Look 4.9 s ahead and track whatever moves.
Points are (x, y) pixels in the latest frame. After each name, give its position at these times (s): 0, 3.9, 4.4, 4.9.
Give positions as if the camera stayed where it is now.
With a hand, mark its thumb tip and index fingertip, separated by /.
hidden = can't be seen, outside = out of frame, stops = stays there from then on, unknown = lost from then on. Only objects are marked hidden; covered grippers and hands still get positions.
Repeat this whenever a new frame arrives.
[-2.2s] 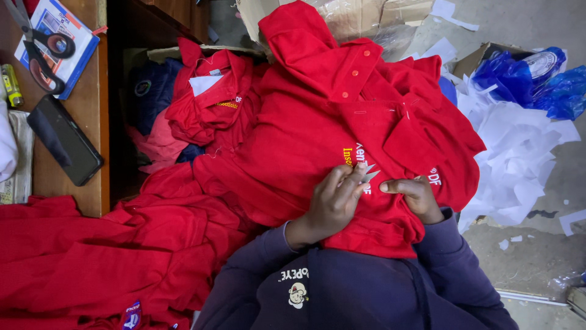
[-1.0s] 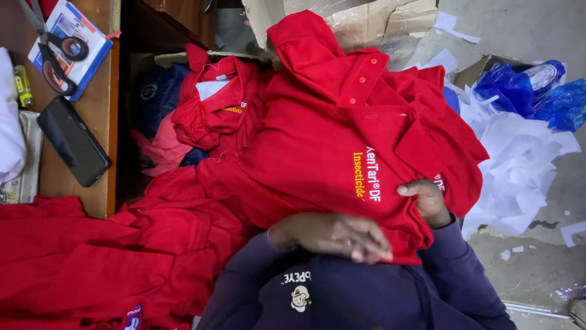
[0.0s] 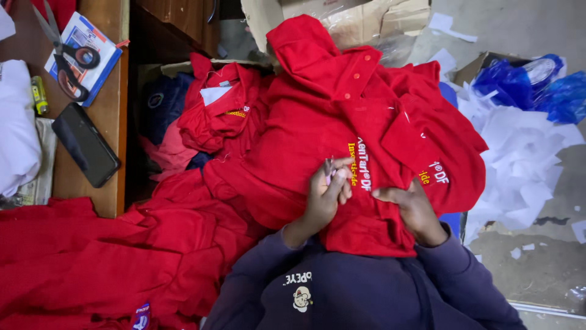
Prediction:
small thread snips: (331, 170) (383, 188) stops
left hand: (342, 169)/(351, 160) (384, 195)/(388, 179) (382, 193)/(382, 178) (386, 196)/(383, 176)

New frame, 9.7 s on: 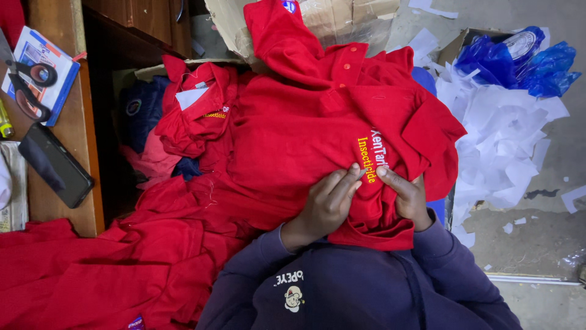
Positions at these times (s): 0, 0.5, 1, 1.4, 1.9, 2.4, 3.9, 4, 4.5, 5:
small thread snips: (359, 177) (357, 176) (365, 245) (362, 173) (353, 172) (353, 177) (349, 177) (347, 174) stops
left hand: (362, 183)/(363, 167) (359, 183)/(361, 168) (369, 248)/(385, 246) (352, 169)/(363, 165) (356, 180)/(356, 154) (350, 184)/(355, 163) (349, 183)/(353, 166) (346, 182)/(349, 161) (349, 179)/(352, 159) (349, 181)/(354, 159)
right hand: (391, 168)/(399, 144) (392, 178)/(391, 160) (388, 200)/(382, 188) (392, 195)/(387, 175) (377, 186)/(378, 158) (381, 187)/(385, 157) (378, 190)/(382, 162) (383, 191)/(384, 166) (386, 191)/(385, 171) (388, 192)/(385, 174)

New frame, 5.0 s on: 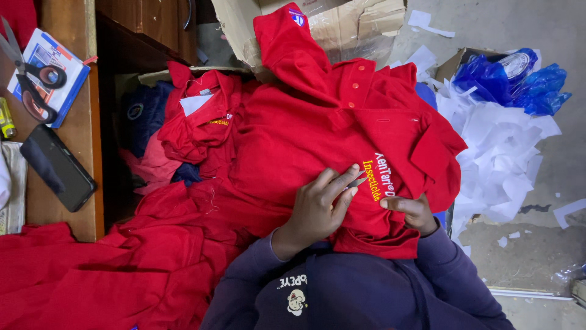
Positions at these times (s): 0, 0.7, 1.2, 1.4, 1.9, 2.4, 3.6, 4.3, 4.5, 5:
red embroidered polo shirt: (347, 144) (344, 140) (351, 142) (343, 147) (339, 85) stops
red embroidered polo shirt: (199, 117) (199, 117) (199, 117) (199, 117) (195, 117) (151, 113) (332, 177) (318, 166) (317, 161) (317, 161)
small thread snips: (356, 182) (350, 187) (348, 147) (311, 149) (208, 155) (90, 163) hidden (336, 170) (333, 167) (334, 163)
left hand: (356, 191)/(361, 170) (363, 199)/(365, 171) (343, 149)/(352, 125) (359, 194)/(376, 181) (206, 122)/(206, 117) (124, 145)/(139, 139) (348, 185)/(372, 168) (339, 178)/(333, 144) (333, 176)/(331, 150) (330, 170)/(335, 152)
right hand: (390, 202)/(387, 185) (391, 200)/(386, 187) (411, 192)/(393, 185) (414, 189)/(412, 185) (390, 192)/(385, 181) (348, 194)/(346, 181) (399, 176)/(393, 158) (356, 176)/(363, 158) (375, 169)/(374, 173) (364, 194)/(364, 199)

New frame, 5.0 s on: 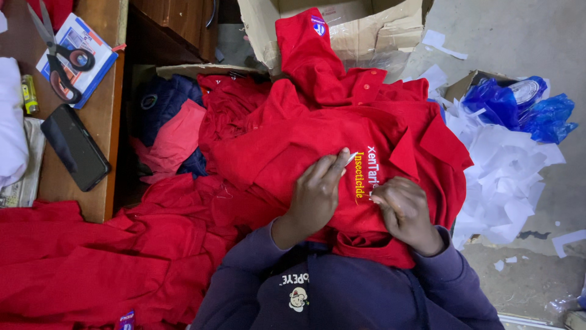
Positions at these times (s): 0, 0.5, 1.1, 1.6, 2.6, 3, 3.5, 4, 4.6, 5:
red embroidered polo shirt: (334, 158) (338, 165) (337, 169) (342, 169) (351, 165) (351, 166) stops
small thread snips: (348, 163) (367, 233) (353, 193) (372, 235) (349, 192) (351, 193) (354, 191) (356, 192) (362, 200) (363, 198)
left hand: (343, 170)/(350, 153) (366, 229)/(387, 216) (357, 200)/(364, 176) (366, 228)/(388, 210) (348, 199)/(367, 191) (363, 201)/(368, 185) (366, 199)/(372, 188) (364, 198)/(370, 187) (367, 210)/(366, 191) (366, 206)/(364, 188)
right hand: (375, 195)/(374, 201) (430, 171)/(437, 153) (367, 202)/(367, 181) (392, 168)/(380, 162) (380, 184)/(388, 150) stops

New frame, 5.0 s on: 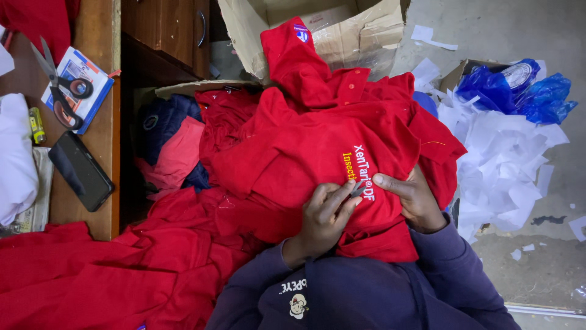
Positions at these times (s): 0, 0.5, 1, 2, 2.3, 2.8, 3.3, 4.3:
small thread snips: (354, 192) (358, 193) (354, 189) (357, 181) (354, 182) (357, 181) (355, 177) (358, 181)
left hand: (359, 200)/(354, 182) (361, 200)/(359, 188) (357, 197)/(352, 185) (356, 187)/(359, 171) (356, 186)/(358, 169) (356, 185)/(359, 173) (353, 185)/(355, 174) (360, 188)/(356, 171)

